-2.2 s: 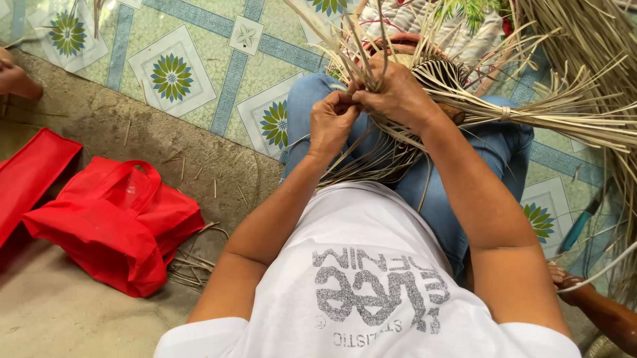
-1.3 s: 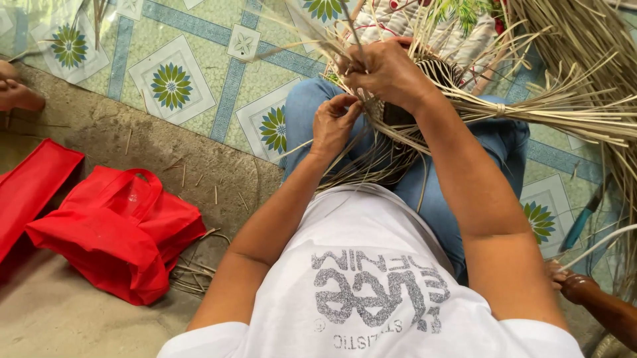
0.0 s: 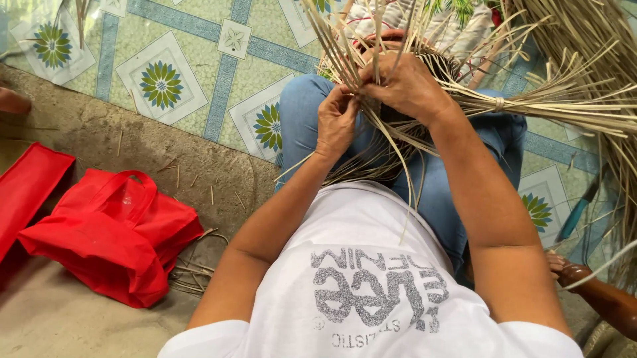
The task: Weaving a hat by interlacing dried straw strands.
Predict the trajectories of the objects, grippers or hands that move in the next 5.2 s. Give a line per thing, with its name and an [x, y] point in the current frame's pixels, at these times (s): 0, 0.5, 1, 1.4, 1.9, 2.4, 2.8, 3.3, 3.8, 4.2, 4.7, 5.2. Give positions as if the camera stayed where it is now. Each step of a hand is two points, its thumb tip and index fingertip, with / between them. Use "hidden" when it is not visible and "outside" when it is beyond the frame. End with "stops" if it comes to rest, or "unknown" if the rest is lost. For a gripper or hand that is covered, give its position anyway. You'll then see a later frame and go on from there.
partly woven straw hat on a wooden form: [398, 89] [401, 91] [402, 93] [402, 90] [405, 86] stops
left hand: [360, 100]/[362, 90] [365, 97]/[368, 99] [367, 94]/[371, 95] [369, 97]/[369, 83] [374, 92]/[371, 101] [378, 88]/[378, 97] [379, 88]/[376, 93] [384, 89]/[381, 94] [381, 91]/[381, 91] [379, 90]/[380, 91] [383, 90]/[383, 94] [386, 88]/[382, 85]
right hand: [362, 92]/[359, 81] [360, 80]/[366, 76] [374, 97]/[371, 97] [365, 81]/[365, 74] [390, 101]/[382, 104] [378, 84]/[381, 80] [386, 77]/[391, 76] [384, 90]/[384, 88] [382, 86]/[385, 83] [382, 99]/[381, 93] [391, 65]/[370, 62] [391, 79]/[390, 80]

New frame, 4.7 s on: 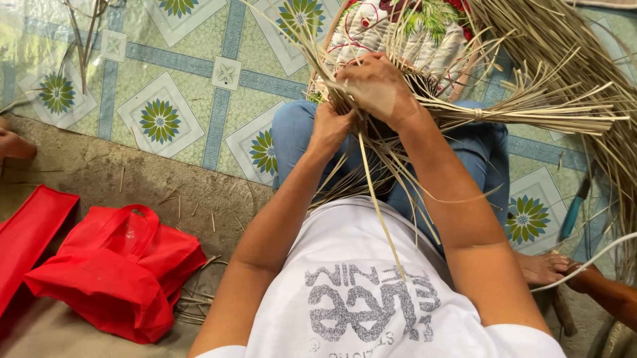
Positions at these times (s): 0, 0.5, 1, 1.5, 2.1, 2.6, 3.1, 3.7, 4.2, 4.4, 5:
left hand: [359, 108]/[360, 112] [362, 107]/[358, 104] [357, 105]/[356, 106] [372, 110]/[368, 110] [373, 116]/[369, 116] [363, 119]/[362, 127] [361, 117]/[357, 116] [362, 114]/[360, 109] [360, 110]/[357, 109] [362, 110]/[354, 110] [337, 122]/[327, 115]
right hand: [364, 85]/[345, 85] [365, 98]/[364, 99] [366, 139]/[358, 137] [399, 108]/[399, 111] [383, 111]/[374, 101] outside [362, 149]/[355, 160] [361, 114]/[355, 105] [357, 124]/[355, 126] [319, 168]/[317, 170] [284, 179]/[284, 183]

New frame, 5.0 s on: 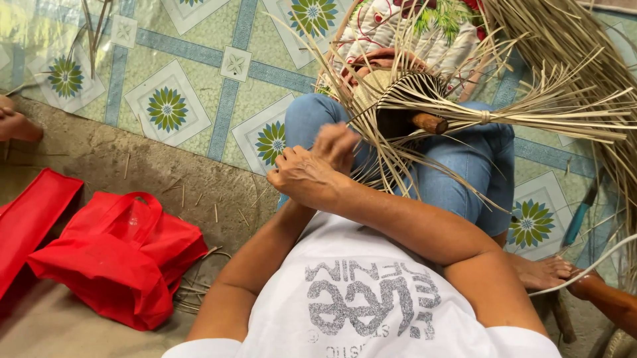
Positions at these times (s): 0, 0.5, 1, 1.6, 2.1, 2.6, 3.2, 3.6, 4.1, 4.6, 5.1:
left hand: [344, 115]/[335, 108] [348, 119]/[344, 120] [345, 120]/[349, 120] [344, 118]/[347, 118] [336, 122]/[344, 119] [342, 118]/[348, 121] [346, 116]/[347, 108] [348, 108]/[351, 109] [346, 109]/[348, 107] [352, 107]/[352, 117] [351, 114]/[350, 97]
right hand: [289, 170]/[288, 174] [390, 120]/[381, 95] [345, 115]/[349, 109] [347, 122]/[340, 110] [344, 108]/[339, 106] [352, 123]/[347, 117] [343, 107]/[342, 98] [356, 123]/[350, 125] [345, 102]/[353, 96] [359, 107]/[354, 103] [352, 98]/[353, 94]

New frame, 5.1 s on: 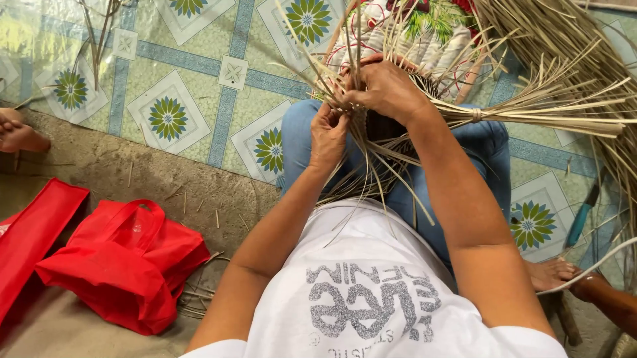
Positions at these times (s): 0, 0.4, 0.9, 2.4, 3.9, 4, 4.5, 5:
left hand: [349, 114]/[348, 98] [354, 108]/[357, 104] [360, 99]/[361, 108] [370, 102]/[367, 105] stops
right hand: [349, 99]/[351, 94] [359, 89]/[348, 95] [363, 107]/[362, 113] [370, 90]/[378, 98] [392, 98]/[392, 101] [384, 87]/[384, 90] [359, 71]/[367, 83] [365, 101]/[362, 109]

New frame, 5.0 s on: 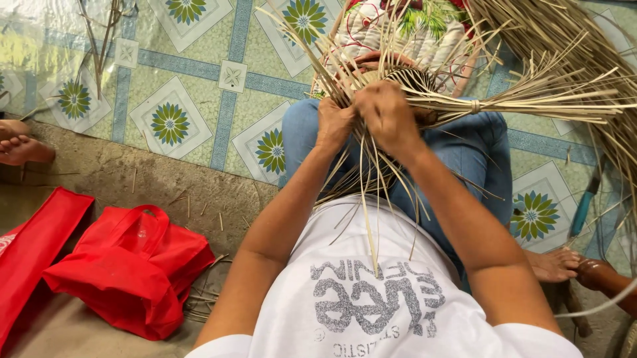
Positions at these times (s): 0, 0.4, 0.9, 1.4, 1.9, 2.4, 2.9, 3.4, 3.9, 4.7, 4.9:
left hand: [366, 100]/[362, 106] [359, 90]/[357, 98] [370, 98]/[364, 97] [362, 99]/[363, 96] [350, 104]/[356, 107] stops
right hand: [361, 100]/[358, 108] [374, 174]/[380, 183] [388, 112]/[384, 110] [365, 94]/[361, 83] [360, 138]/[378, 127] [364, 128]/[372, 124] [386, 105]/[374, 77] [373, 90]/[361, 90] [372, 100]/[360, 98] [383, 103]/[373, 103] [383, 103]/[373, 104]

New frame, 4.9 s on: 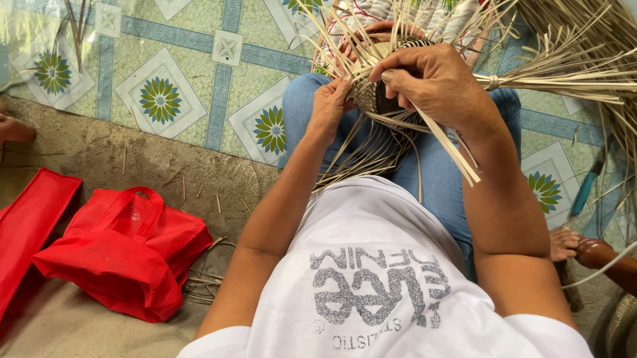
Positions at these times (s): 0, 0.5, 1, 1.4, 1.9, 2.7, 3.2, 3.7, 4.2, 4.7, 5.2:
partly woven straw hat on a wooden form: [388, 78] [389, 77] [392, 69] [388, 70] [382, 74] [399, 78] [405, 88] stops
left hand: [350, 78]/[358, 89] [350, 80]/[358, 89] [364, 77]/[361, 83] [379, 90]/[368, 80] [375, 99]/[362, 86] [382, 109]/[358, 87] [348, 103]/[348, 95] stops
right hand: [386, 80]/[375, 80] [386, 79]/[375, 79] [404, 172]/[391, 167] [427, 92]/[452, 87] [420, 86]/[428, 89] [485, 101]/[473, 94] [529, 93]/[526, 94] [521, 44]/[514, 68] [542, 37]/[517, 42] [497, 37]/[504, 37] [507, 35]/[510, 36]

